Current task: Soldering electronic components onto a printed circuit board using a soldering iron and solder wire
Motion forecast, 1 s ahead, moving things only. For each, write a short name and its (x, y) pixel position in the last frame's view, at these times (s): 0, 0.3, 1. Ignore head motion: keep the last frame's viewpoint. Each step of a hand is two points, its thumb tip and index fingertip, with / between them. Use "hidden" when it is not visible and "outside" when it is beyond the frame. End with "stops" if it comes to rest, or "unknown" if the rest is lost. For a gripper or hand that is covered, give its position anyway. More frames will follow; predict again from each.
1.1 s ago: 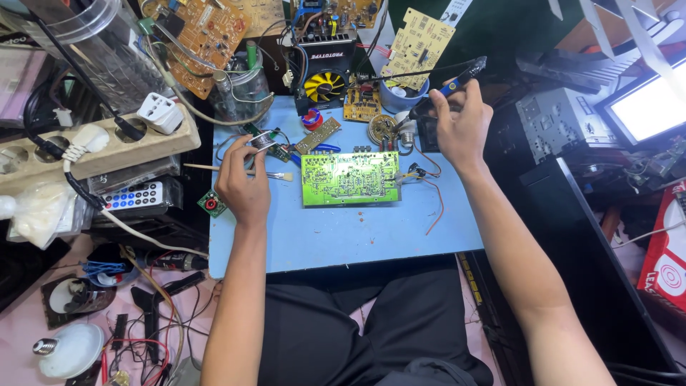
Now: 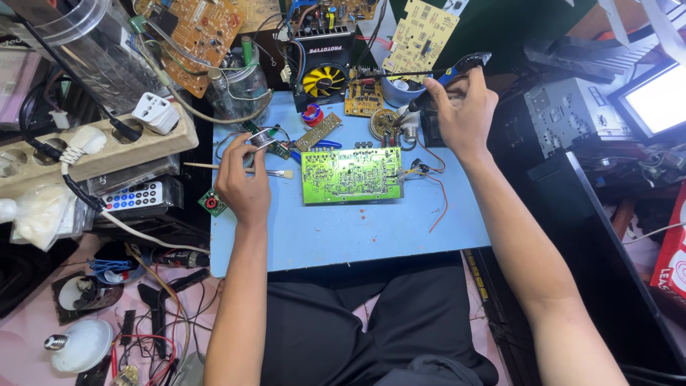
blue and black soldering iron: (443, 81) (454, 69) (464, 76)
right hand: (425, 79)/(456, 92) (437, 65)/(468, 79) (457, 70)/(469, 71)

